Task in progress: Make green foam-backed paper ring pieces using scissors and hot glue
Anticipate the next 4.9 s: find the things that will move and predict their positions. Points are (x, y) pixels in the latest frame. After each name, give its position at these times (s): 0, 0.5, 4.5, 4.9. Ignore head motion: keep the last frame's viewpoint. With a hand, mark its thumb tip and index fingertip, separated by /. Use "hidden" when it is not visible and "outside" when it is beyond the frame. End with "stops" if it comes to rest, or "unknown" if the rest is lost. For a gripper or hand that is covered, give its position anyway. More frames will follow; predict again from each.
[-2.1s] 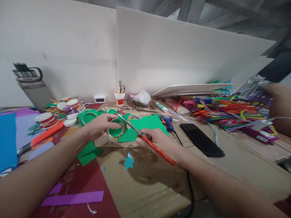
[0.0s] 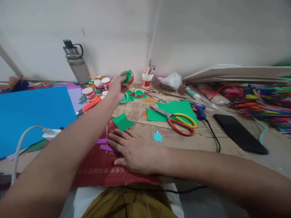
paper ring with trimmed green foam backing: (127, 78) (111, 31) (128, 40) (148, 62)
left hand: (128, 74)/(125, 75) (112, 28)/(110, 29) (129, 32)/(126, 32) (154, 56)/(152, 57)
right hand: (112, 164)/(108, 142) (124, 147)/(120, 141) (155, 116)/(152, 112) (154, 107)/(152, 107)

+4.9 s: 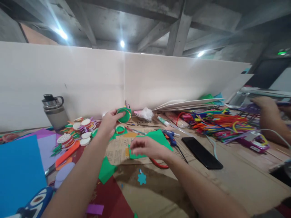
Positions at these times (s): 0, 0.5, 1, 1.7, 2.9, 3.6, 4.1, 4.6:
paper ring with trimmed green foam backing: (123, 115) (137, 128) (141, 126) (142, 127) (124, 107) (124, 107) (125, 108) (125, 113)
small green foam offcut: (106, 171) (106, 171) (106, 171) (106, 171) (103, 168) (147, 135) (153, 137) hidden
left hand: (127, 112)/(126, 111) (141, 125)/(140, 126) (141, 122)/(139, 127) (140, 123)/(143, 123) (119, 103)/(122, 103) (119, 104)/(122, 104) (121, 106)/(123, 106) (123, 110)/(124, 110)
right hand: (134, 152)/(132, 151) (141, 129)/(142, 130) (145, 126)/(146, 129) (146, 127)/(147, 129) (98, 177)/(105, 161) (149, 133)/(143, 127) (156, 130)/(155, 128) unknown

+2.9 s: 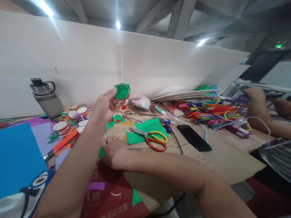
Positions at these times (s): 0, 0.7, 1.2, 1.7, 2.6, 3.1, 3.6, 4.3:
paper ring with trimmed green foam backing: (122, 92) (122, 92) (123, 94) (123, 100) (105, 92) (126, 105) (132, 107) (135, 107)
blue hot glue gun: (167, 125) (167, 125) hidden hidden (169, 102) (151, 106) (149, 109) (149, 110)
small green foam offcut: (102, 153) (144, 123) (150, 125) hidden hidden hidden hidden hidden
left hand: (117, 87)/(120, 88) (117, 89)/(120, 90) (119, 91)/(121, 91) (120, 97)/(122, 97) (100, 90)/(101, 90) (124, 102)/(125, 102) (127, 103)/(130, 104) (132, 103)/(134, 104)
right hand: (97, 160)/(103, 147) (146, 120)/(140, 115) (153, 118)/(151, 115) unknown

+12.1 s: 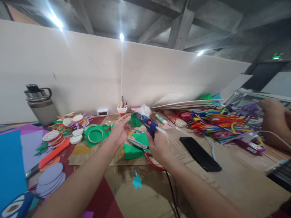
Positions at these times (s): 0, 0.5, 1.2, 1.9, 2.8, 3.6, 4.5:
left hand: (130, 116)/(131, 114) (130, 116)/(129, 114) (129, 115)/(128, 115) (131, 116)/(127, 114) (132, 117)/(129, 114) (134, 120)/(133, 115) (136, 121)/(134, 116)

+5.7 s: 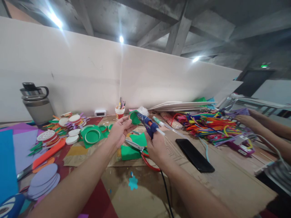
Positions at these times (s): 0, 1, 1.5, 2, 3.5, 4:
paper ring with trimmed green foam backing: (135, 117) (127, 118) (131, 128) hidden hidden hidden
blue hot glue gun: (150, 125) (149, 125) (153, 122) (157, 121) (149, 126) (151, 125)
paper ring on green foam square: (92, 136) (92, 136) (92, 136) (92, 136) (115, 129) (129, 130)
left hand: (132, 119)/(132, 117) (124, 119)/(123, 118) (131, 125)/(127, 125) unknown
right hand: (146, 130)/(145, 126) (144, 130)/(145, 130) (153, 124)/(149, 124) (155, 124)/(153, 124) (146, 130)/(145, 129) (147, 128)/(146, 125)

